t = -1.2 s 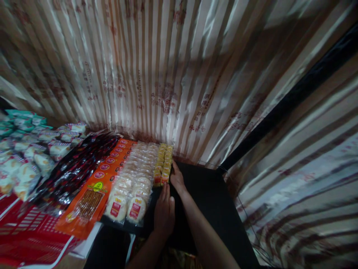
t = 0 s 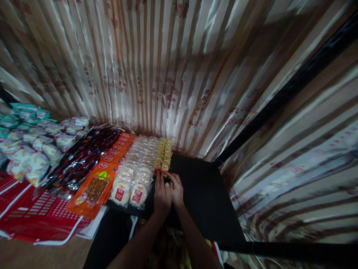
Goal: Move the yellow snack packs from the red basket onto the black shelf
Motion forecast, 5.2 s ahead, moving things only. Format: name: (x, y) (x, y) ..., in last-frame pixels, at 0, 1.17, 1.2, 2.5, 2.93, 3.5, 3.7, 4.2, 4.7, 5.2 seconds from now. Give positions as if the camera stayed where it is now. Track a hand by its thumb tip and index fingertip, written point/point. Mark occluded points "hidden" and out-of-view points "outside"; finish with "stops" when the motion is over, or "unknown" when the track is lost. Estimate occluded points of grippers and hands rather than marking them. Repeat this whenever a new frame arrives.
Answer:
left hand: (165, 184)/(163, 173) (188, 268)/(197, 258) outside/(194, 257) outside outside outside outside outside outside outside
right hand: (171, 183)/(165, 174) (200, 258)/(195, 248) (200, 261)/(195, 250) outside/(176, 267) outside unknown

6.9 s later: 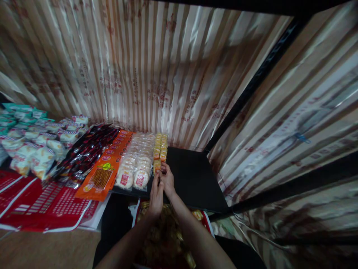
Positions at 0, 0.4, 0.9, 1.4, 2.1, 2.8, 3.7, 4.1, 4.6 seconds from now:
small yellow snack pack: hidden hidden hidden hidden hidden hidden hidden (172, 250) (182, 253)
left hand: (161, 182)/(159, 174) (160, 176)/(157, 170) (160, 176)/(159, 170) (161, 174)/(161, 169) (162, 177)/(162, 170) (178, 219)/(181, 217) (163, 260)/(168, 254) (166, 253)/(170, 255) (175, 256)/(181, 247)
right hand: (159, 170)/(161, 164) (159, 168)/(160, 165) (161, 170)/(160, 164) (163, 171)/(161, 164) (162, 170)/(161, 165) (180, 214)/(174, 206) (175, 252)/(170, 241) (177, 242)/(176, 236) (185, 238)/(184, 231)

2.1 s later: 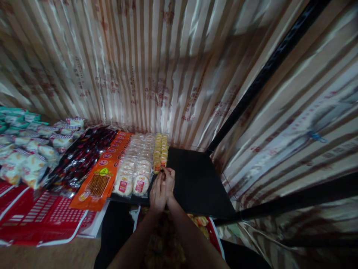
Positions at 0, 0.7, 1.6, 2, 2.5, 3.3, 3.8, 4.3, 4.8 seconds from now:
small yellow snack pack: hidden hidden hidden (176, 262) (187, 268) (173, 233) (177, 207) (168, 174) (164, 168)
left hand: (163, 183)/(162, 174) (181, 230)/(184, 226) outside/(171, 266) (170, 266)/(173, 268) outside/(185, 261) unknown
right hand: (163, 174)/(162, 168) (183, 224)/(177, 214) (179, 263)/(173, 252) (181, 254)/(180, 245) (190, 250)/(188, 241) (179, 247)/(178, 233) (177, 222)/(177, 214) (170, 180)/(170, 178) (166, 174)/(168, 170)

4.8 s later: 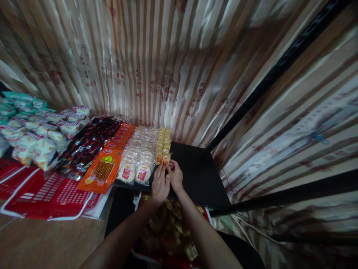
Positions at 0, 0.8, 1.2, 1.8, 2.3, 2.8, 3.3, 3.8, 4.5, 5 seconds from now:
small yellow snack pack: hidden hidden hidden (158, 220) (158, 222) (166, 215) (169, 197) (162, 168) (159, 162) (159, 163)
left hand: (166, 176)/(166, 166) (167, 174)/(166, 164) (167, 177)/(167, 170) (151, 226)/(156, 214) (150, 228)/(155, 217) (158, 220)/(161, 213) (160, 206)/(159, 194) (163, 188)/(162, 178) (160, 176)/(159, 169) (161, 175)/(160, 168)
right hand: (168, 166)/(170, 162) (168, 167)/(168, 165) (175, 173)/(173, 168) (161, 226)/(156, 216) (161, 230)/(157, 223) (174, 210)/(171, 207) (171, 202)/(169, 197) (163, 172)/(164, 168) (161, 168)/(163, 161) (163, 169)/(162, 162)

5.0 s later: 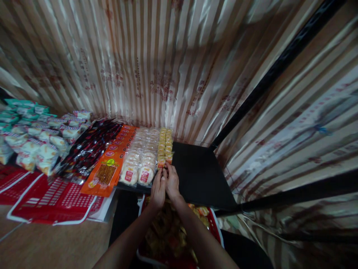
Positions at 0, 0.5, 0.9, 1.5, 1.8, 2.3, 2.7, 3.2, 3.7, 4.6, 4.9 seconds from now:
small yellow snack pack: hidden hidden hidden hidden hidden hidden (186, 214) (186, 212) (186, 216) (171, 170) (170, 164)
left hand: (163, 177)/(162, 169) (164, 177)/(163, 168) (165, 177)/(165, 170) (173, 199)/(177, 193) (178, 220)/(183, 213) (179, 215)/(180, 204) (181, 211)/(182, 207) (181, 218)/(182, 213) (181, 221)/(179, 216) (168, 191)/(171, 181) (167, 186)/(171, 173)
right hand: (165, 170)/(164, 163) (165, 172)/(162, 165) (165, 175)/(161, 166) (180, 205)/(172, 197) (187, 214)/(180, 213) (194, 214)/(189, 207) (193, 212)/(188, 208) (194, 212)/(191, 206) (194, 215)/(192, 201) (174, 172)/(174, 165) (172, 168)/(172, 160)

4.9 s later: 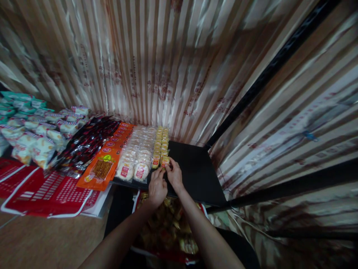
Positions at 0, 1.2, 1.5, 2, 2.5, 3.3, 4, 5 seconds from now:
small yellow snack pack: hidden hidden hidden (149, 209) (151, 206) (159, 207) (157, 169) (156, 164)
left hand: (161, 181)/(165, 170) (161, 188)/(167, 180) (155, 217)/(161, 210) (147, 215)/(148, 210) (149, 217)/(151, 212) (150, 224)/(156, 217) (154, 194)/(158, 179) (153, 185)/(157, 171)
right hand: (167, 165)/(167, 158) (170, 185)/(166, 178) (167, 207)/(161, 202) (153, 211)/(148, 204) (153, 208)/(151, 208) (157, 216)/(160, 211) (160, 177)/(161, 171) (161, 173)/(159, 163)

